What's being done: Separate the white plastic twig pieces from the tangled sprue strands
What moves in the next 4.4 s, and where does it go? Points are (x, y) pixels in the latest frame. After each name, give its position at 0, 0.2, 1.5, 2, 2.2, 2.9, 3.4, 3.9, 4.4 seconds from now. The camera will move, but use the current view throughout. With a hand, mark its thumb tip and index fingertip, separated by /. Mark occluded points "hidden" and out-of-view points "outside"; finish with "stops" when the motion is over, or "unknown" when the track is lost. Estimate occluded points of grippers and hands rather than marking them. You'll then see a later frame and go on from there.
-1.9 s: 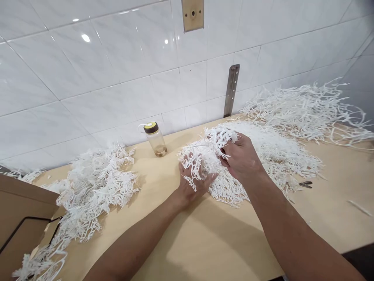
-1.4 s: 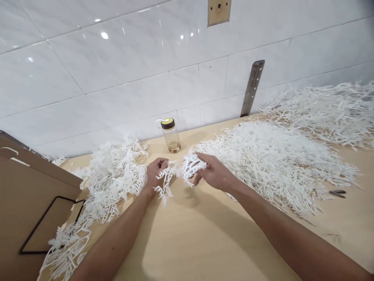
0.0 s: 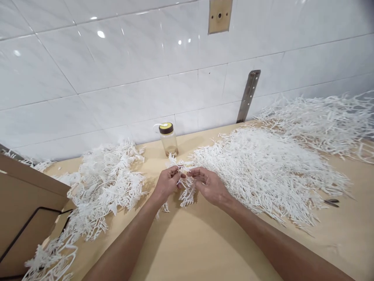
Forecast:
tangled bunch of white plastic twigs: (183, 184) (187, 187) (184, 195) (183, 194) (183, 195) (187, 193) (187, 196) (188, 198) (185, 203)
left hand: (183, 174)/(184, 177) (182, 176)/(183, 185) (184, 172)/(183, 176) (181, 167)/(179, 177) (181, 168)/(179, 178) (183, 170)/(179, 180) (187, 172)/(181, 182) (190, 175)/(184, 184) (191, 178)/(181, 189)
right hand: (194, 183)/(188, 175) (197, 171)/(197, 167) (187, 182)/(191, 186) (188, 184)/(191, 188) (189, 184)/(192, 186) (196, 173)/(197, 176) (192, 175)/(191, 175) (196, 176)/(192, 178) (200, 173)/(198, 178)

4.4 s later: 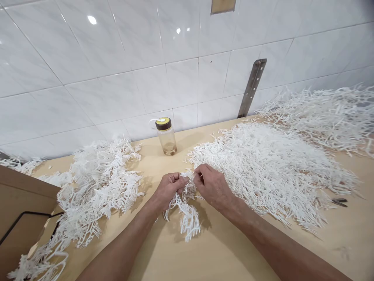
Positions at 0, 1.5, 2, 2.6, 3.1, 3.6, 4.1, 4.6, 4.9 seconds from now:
tangled bunch of white plastic twigs: (185, 205) (187, 202) (185, 199) (188, 200) (190, 203) (187, 198) stops
left hand: (191, 178)/(180, 189) (189, 174)/(182, 186) (183, 172)/(179, 184) (187, 171)/(181, 184) (188, 174)/(184, 184) (184, 171)/(180, 181) (184, 171)/(179, 179) (187, 172)/(181, 181) (187, 171)/(182, 181)
right hand: (200, 172)/(198, 177) (194, 174)/(192, 178) (214, 157)/(212, 157) (190, 175)/(187, 176) (193, 171)/(192, 176) (205, 161)/(203, 161) (191, 175)/(191, 178) (191, 176)/(188, 174) (190, 175)/(187, 175)

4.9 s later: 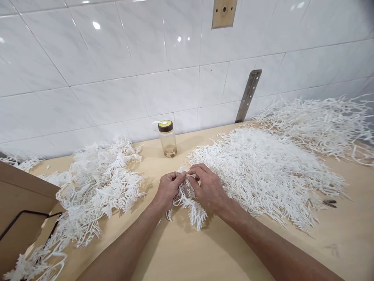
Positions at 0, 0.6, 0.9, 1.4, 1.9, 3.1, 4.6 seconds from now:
right hand: (191, 176)/(188, 176) (193, 177)/(191, 179) (189, 179)/(188, 179) (189, 179)/(188, 179) (191, 179)/(188, 181) (190, 179)/(190, 182) (192, 180)/(192, 185)

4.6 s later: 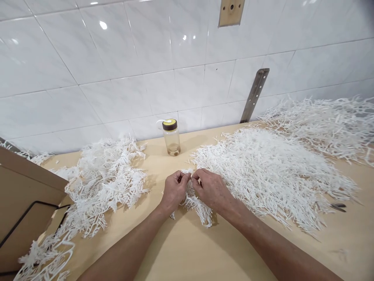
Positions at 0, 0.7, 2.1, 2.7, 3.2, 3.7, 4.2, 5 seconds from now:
left hand: (191, 173)/(187, 183) (191, 175)/(186, 184) (195, 176)/(189, 183) (194, 175)/(189, 178) (193, 173)/(187, 182) (191, 174)/(185, 182) (196, 176)/(193, 180) (195, 175)/(193, 177)
right hand: (195, 178)/(194, 183) (204, 170)/(203, 173) (199, 175)/(193, 168) (198, 171)/(197, 175) (198, 174)/(197, 176) (212, 165)/(210, 167) (198, 173)/(194, 176) (198, 178)/(196, 179)

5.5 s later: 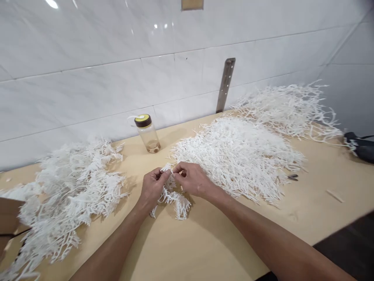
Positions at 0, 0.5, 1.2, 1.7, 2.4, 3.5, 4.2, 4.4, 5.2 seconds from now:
tangled bunch of white plastic twigs: (173, 195) (172, 197) (172, 197) (177, 197) (173, 195) (173, 196) (170, 190) (171, 193) (172, 204)
left hand: (172, 171)/(170, 176) (172, 172)/(168, 179) (172, 172)/(167, 180) (171, 173)/(167, 181) (171, 172)/(171, 176) (171, 172)/(166, 180) (166, 169)/(168, 172) (168, 171)/(171, 175) (177, 180)/(174, 181)
right hand: (176, 175)/(175, 176) (173, 174)/(174, 176) (177, 176)/(176, 177) (181, 171)/(182, 171) (179, 166)/(174, 166) (177, 178)/(178, 181) (196, 152)/(197, 154) (191, 155)/(189, 156) (175, 175)/(175, 179)

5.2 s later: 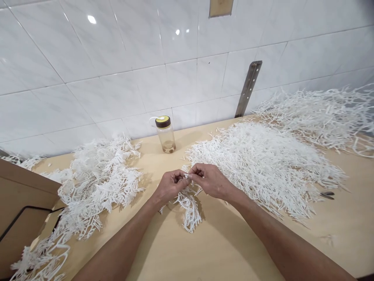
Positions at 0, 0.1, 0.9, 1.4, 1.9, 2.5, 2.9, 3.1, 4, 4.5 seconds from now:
left hand: (193, 181)/(189, 182) (192, 180)/(188, 179) (191, 178)/(188, 182) (191, 177)/(185, 183) (188, 175)/(186, 179) (189, 174)/(186, 181) (190, 175)/(186, 182) (188, 172)/(186, 175) (187, 172)/(185, 176) (186, 175)/(185, 182)
right hand: (191, 175)/(191, 179) (191, 173)/(192, 178) (192, 175)/(192, 179) (193, 174)/(191, 179) (204, 160)/(202, 158) (192, 173)/(191, 178) (208, 160)/(206, 164) (202, 162)/(200, 162) (191, 176)/(190, 179) (191, 178)/(191, 181)

